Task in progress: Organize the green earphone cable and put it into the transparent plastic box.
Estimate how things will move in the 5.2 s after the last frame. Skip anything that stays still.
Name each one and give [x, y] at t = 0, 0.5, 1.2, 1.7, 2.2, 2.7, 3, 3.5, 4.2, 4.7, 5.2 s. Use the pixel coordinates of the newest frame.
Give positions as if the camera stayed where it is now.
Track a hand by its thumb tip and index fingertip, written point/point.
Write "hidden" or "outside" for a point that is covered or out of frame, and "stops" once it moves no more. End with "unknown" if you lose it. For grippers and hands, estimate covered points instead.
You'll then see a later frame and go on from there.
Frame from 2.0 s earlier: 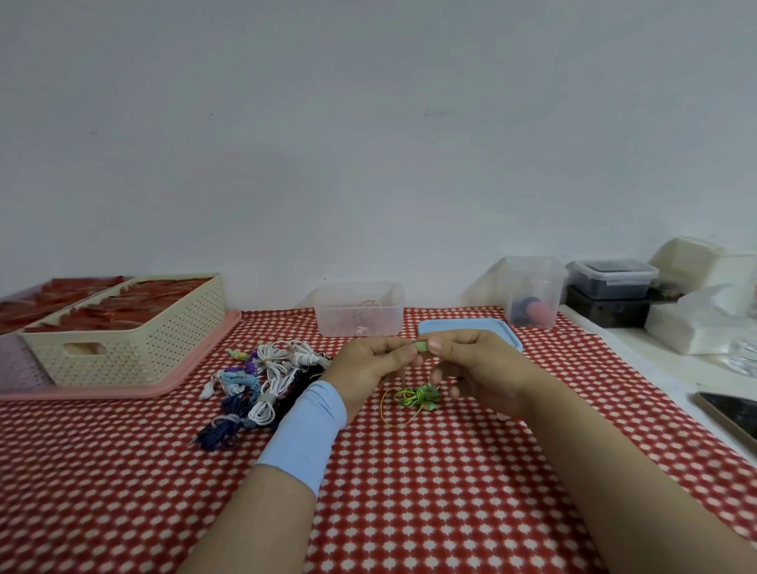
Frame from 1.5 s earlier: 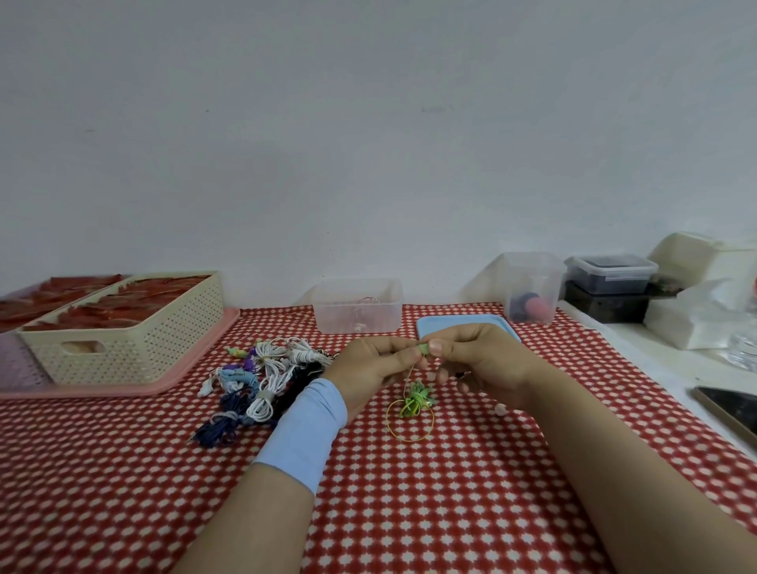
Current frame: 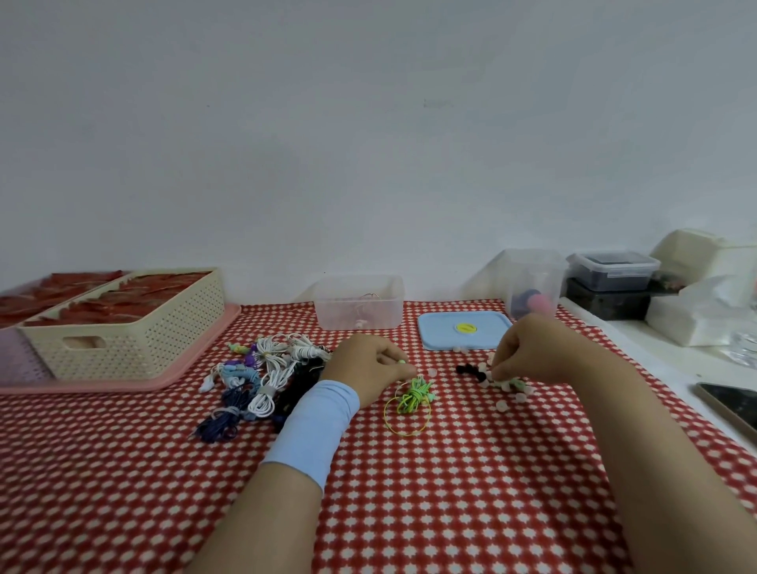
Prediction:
left hand: [419, 368]/[410, 360] [406, 341]/[417, 341] [430, 393]/[425, 385] [429, 342]/[427, 329] [425, 342]/[426, 334] [422, 343]/[428, 337] [424, 347]/[429, 340] [417, 343]/[416, 336] [419, 344]/[424, 337] [418, 336]/[422, 331] [423, 346]/[421, 335]
right hand: [490, 375]/[493, 372] [478, 354]/[474, 355] [437, 347]/[435, 357] [438, 324]/[430, 324] [433, 334]/[421, 337] [433, 338]/[421, 344] [430, 346]/[418, 347] [427, 334]/[422, 339] [431, 337]/[420, 344] [430, 330]/[424, 330] [425, 341]/[424, 345]

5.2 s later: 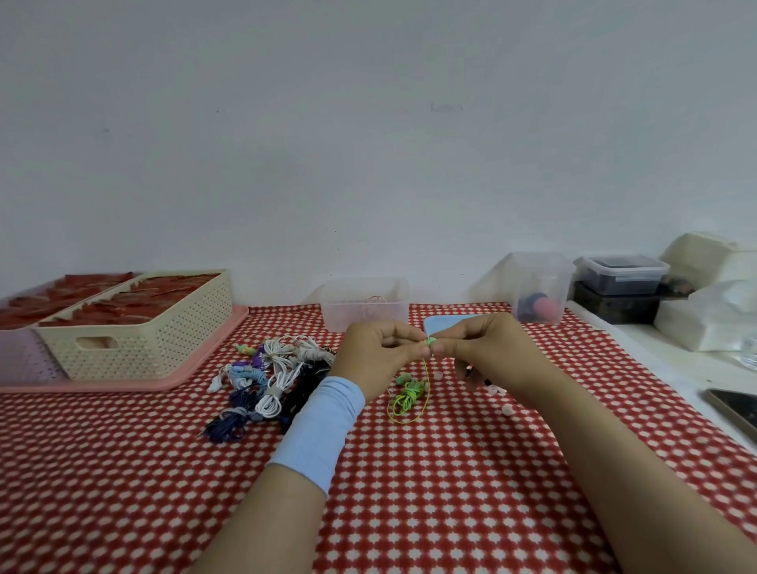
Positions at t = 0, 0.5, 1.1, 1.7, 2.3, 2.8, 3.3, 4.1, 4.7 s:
left hand: [429, 349]/[427, 338] [426, 345]/[428, 337] [425, 348]/[427, 337] [427, 348]/[430, 338] [417, 346]/[416, 337] [421, 353]/[419, 341] [421, 347]/[423, 339] [420, 356]/[422, 346] [412, 398]/[403, 376]
right hand: [431, 344]/[430, 347] [434, 342]/[428, 355] [432, 339]/[426, 358] [433, 339]/[431, 357] [439, 356]/[441, 343] [428, 340]/[423, 344] [432, 334]/[424, 348] [428, 353]/[418, 358] [426, 363]/[423, 365]

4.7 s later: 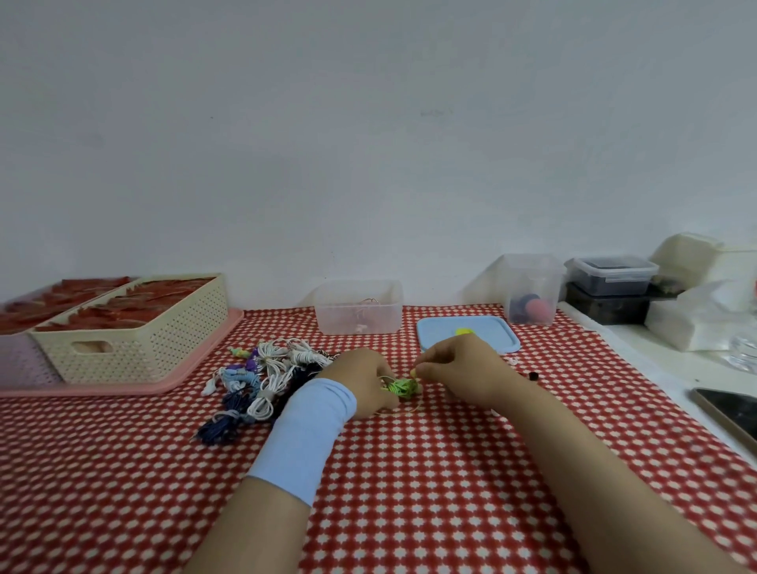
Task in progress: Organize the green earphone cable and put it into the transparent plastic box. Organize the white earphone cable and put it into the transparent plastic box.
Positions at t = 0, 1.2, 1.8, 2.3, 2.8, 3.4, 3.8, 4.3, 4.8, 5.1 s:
green earphone cable: [402, 387] [348, 286] hidden hidden hidden [337, 321] stops
white earphone cable: [305, 355] [305, 355] [305, 355] [284, 330] [272, 296] [384, 385] [386, 403] [394, 391] [401, 400] [406, 402]
left hand: [402, 400]/[394, 378] [332, 270]/[343, 272] [308, 311]/[315, 310] [286, 335]/[292, 314] [268, 290]/[274, 286] [374, 371]/[378, 377] [404, 372]/[415, 374] [413, 365]/[412, 358] [407, 353]/[411, 353] [409, 355]/[417, 355]
right hand: [416, 365]/[413, 367] [349, 293]/[356, 292] [321, 310]/[313, 313] [285, 325]/[295, 334] [283, 295]/[285, 310] [407, 374]/[398, 381] [426, 381]/[414, 376] [424, 354]/[421, 358] [422, 351]/[414, 345] [422, 352]/[409, 351]

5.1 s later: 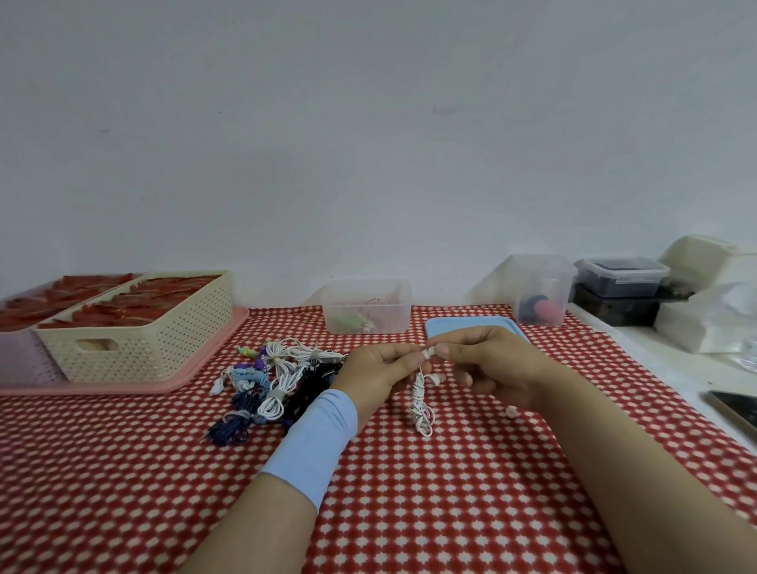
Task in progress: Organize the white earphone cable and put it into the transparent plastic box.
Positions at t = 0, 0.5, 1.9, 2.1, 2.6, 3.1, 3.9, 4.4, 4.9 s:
small white ear tip: [431, 352] [434, 359] [430, 352] [434, 355] [433, 360] [425, 356] [417, 362] [404, 365] hidden
left hand: [423, 356]/[431, 355] [427, 362]/[432, 358] [422, 354]/[429, 356] [430, 357]/[436, 361] [431, 364]/[436, 361] [426, 366]/[434, 345] [425, 372]/[418, 362] [413, 373]/[404, 364] [436, 383]/[425, 376]
right hand: [437, 353]/[423, 352] [437, 364]/[421, 360] [437, 334]/[425, 343] [440, 345]/[425, 351] [437, 355]/[427, 359] [495, 378]/[486, 374] [468, 372]/[465, 376] [446, 369]/[440, 367] [439, 364]/[434, 359]

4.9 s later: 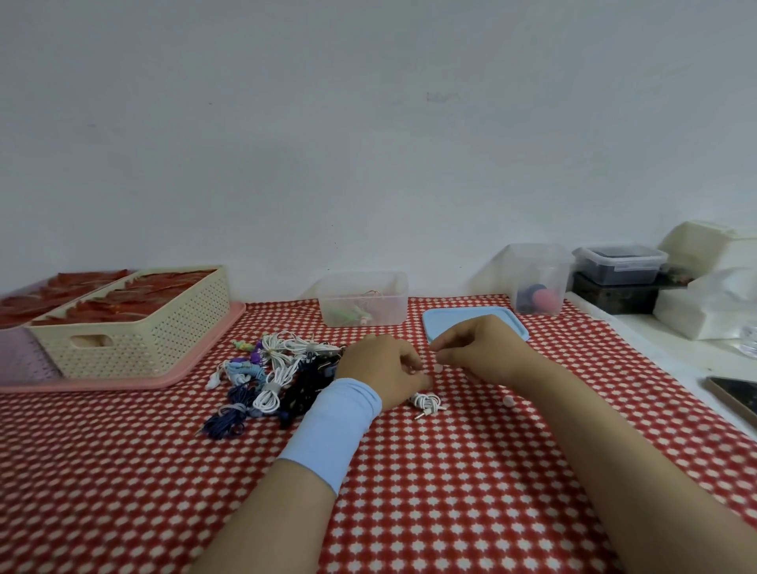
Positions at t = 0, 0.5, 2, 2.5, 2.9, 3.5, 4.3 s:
white earphone cable: [425, 402] [428, 394] [419, 380] [419, 383] [421, 378] [420, 389] [405, 349]
small white ear tip: hidden hidden [423, 338] [418, 341] [424, 334] [424, 348] [398, 315]
left hand: [432, 374]/[422, 366] [423, 361]/[427, 361] [418, 334]/[423, 337] [414, 343]/[417, 339] [416, 334]/[429, 336] [418, 345]/[428, 349] [395, 319]/[405, 318]
right hand: [435, 354]/[431, 350] [434, 350]/[432, 343] [428, 332]/[420, 329] [423, 342]/[417, 336] [432, 327]/[414, 337] [426, 348]/[413, 352] [409, 372]/[411, 367]

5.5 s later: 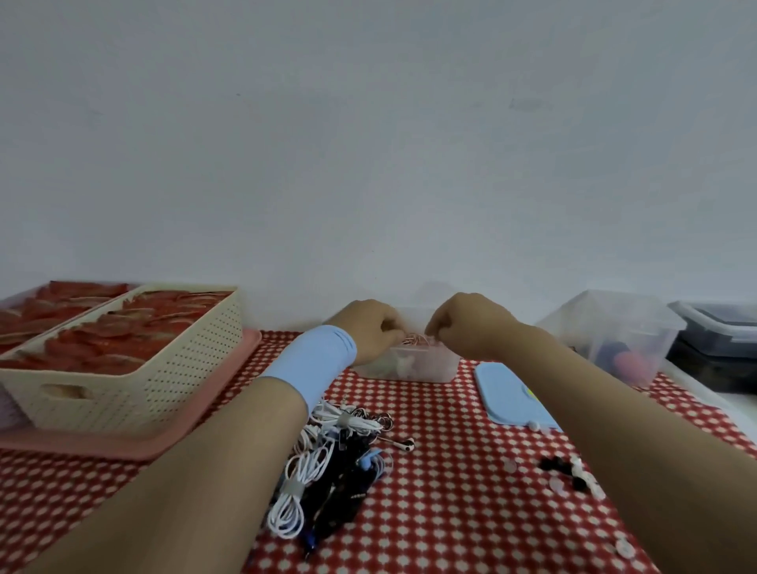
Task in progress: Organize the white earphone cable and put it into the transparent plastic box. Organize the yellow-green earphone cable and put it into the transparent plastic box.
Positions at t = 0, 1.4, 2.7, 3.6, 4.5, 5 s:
yellow-green earphone cable: hidden [271, 327] [545, 520] [539, 541] [538, 553] [545, 543]
left hand: [401, 333]/[402, 338] [260, 329]/[267, 315] [518, 458]/[529, 438] [511, 447]/[522, 431] [513, 451]/[523, 438] [516, 441]/[525, 442]
right hand: [443, 329]/[424, 337] [291, 330]/[290, 325] [607, 501]/[604, 494] [533, 450]/[516, 448] [533, 455]/[523, 459] [540, 441]/[528, 437]

